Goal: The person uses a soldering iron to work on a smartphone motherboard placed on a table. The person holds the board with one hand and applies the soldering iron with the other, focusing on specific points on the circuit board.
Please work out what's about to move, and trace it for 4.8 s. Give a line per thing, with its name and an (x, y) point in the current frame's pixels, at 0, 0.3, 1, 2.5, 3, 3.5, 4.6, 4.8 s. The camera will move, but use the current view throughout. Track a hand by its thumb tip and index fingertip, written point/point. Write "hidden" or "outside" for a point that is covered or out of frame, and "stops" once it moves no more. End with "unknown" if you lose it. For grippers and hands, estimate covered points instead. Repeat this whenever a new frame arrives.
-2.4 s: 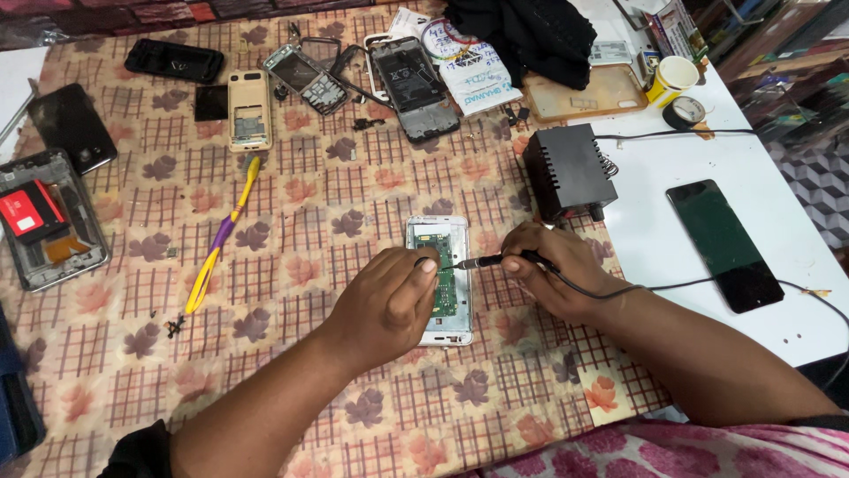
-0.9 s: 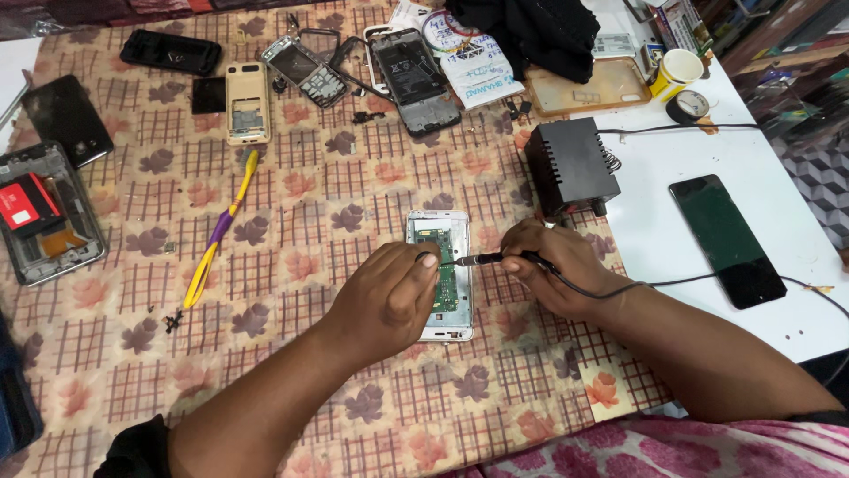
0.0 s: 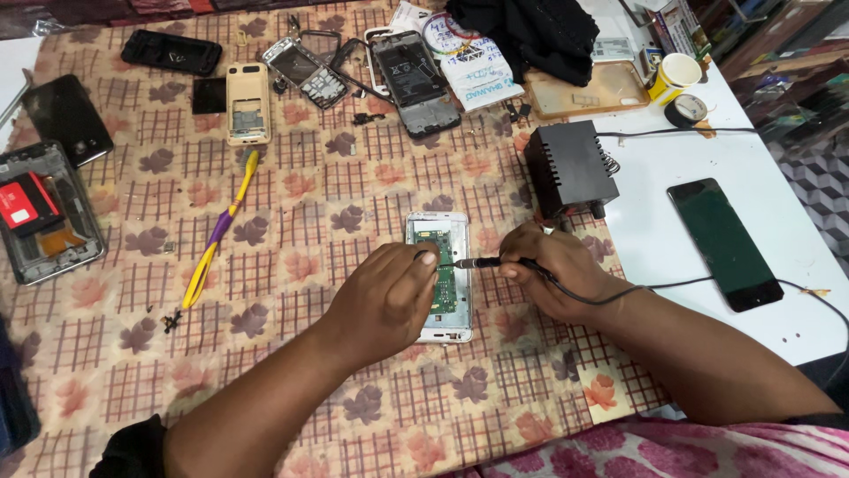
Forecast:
black soldering iron: (495, 262) (496, 265) (491, 262) (492, 265) (493, 264) (489, 279) (495, 245) (494, 245)
right hand: (504, 270)/(511, 256) (504, 273)/(511, 262) (501, 271)/(506, 255) (500, 274)/(505, 258) (499, 275)/(506, 259) (495, 301)/(502, 287) (509, 248)/(514, 237) (508, 248)/(514, 238)

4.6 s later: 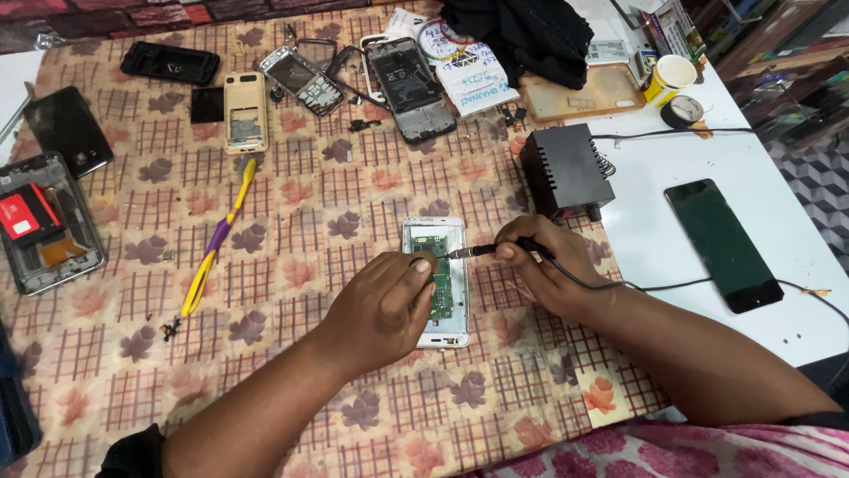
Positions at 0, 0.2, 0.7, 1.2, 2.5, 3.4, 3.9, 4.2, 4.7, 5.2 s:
black soldering iron: (490, 248) (489, 248) (488, 264) (498, 233) stops
right hand: (504, 250)/(508, 240) (503, 250)/(509, 240) (497, 276)/(503, 267) (515, 221)/(516, 222) stops

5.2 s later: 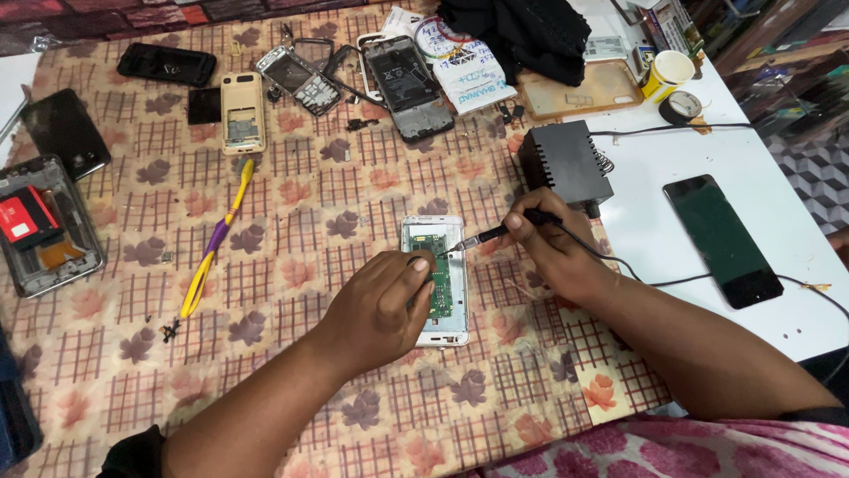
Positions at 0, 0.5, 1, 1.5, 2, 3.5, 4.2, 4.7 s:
right hand: (515, 218)/(515, 219) (513, 221)/(514, 221) (525, 209)/(521, 210) (516, 215)/(518, 218) (515, 219)/(517, 219) (508, 247)/(512, 239) stops

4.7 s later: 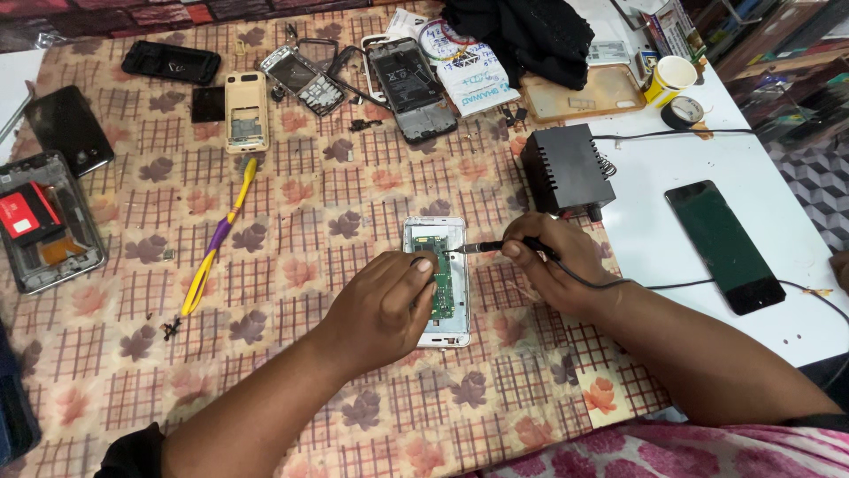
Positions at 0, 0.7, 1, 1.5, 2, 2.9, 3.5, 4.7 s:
right hand: (509, 248)/(515, 237) (520, 225)/(521, 218) (521, 229)/(523, 223) (516, 234)/(518, 227) (508, 249)/(513, 237) stops

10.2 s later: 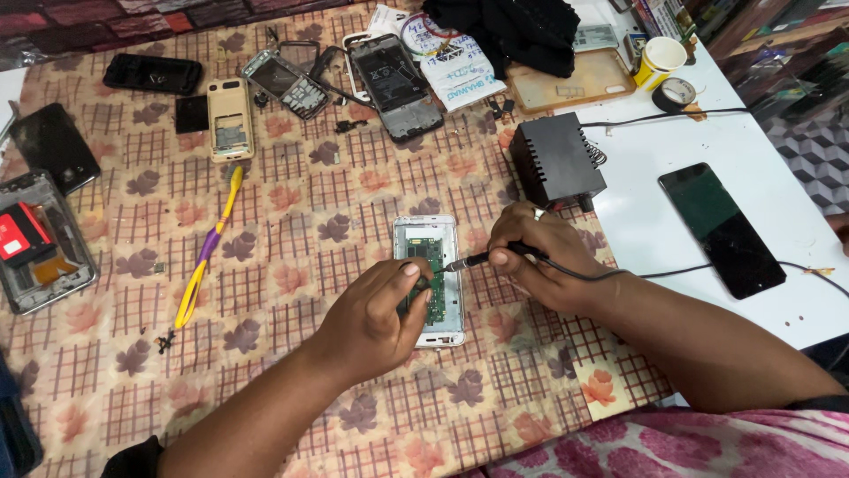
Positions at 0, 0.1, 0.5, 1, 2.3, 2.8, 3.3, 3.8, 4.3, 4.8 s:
left hand: (429, 296)/(414, 274) (431, 297)/(412, 272) (426, 287)/(405, 273) (427, 289)/(417, 276) (418, 283)/(399, 261) stops
right hand: (492, 258)/(499, 251) (493, 258)/(498, 251) (492, 262)/(498, 256) (501, 245)/(507, 237) stops

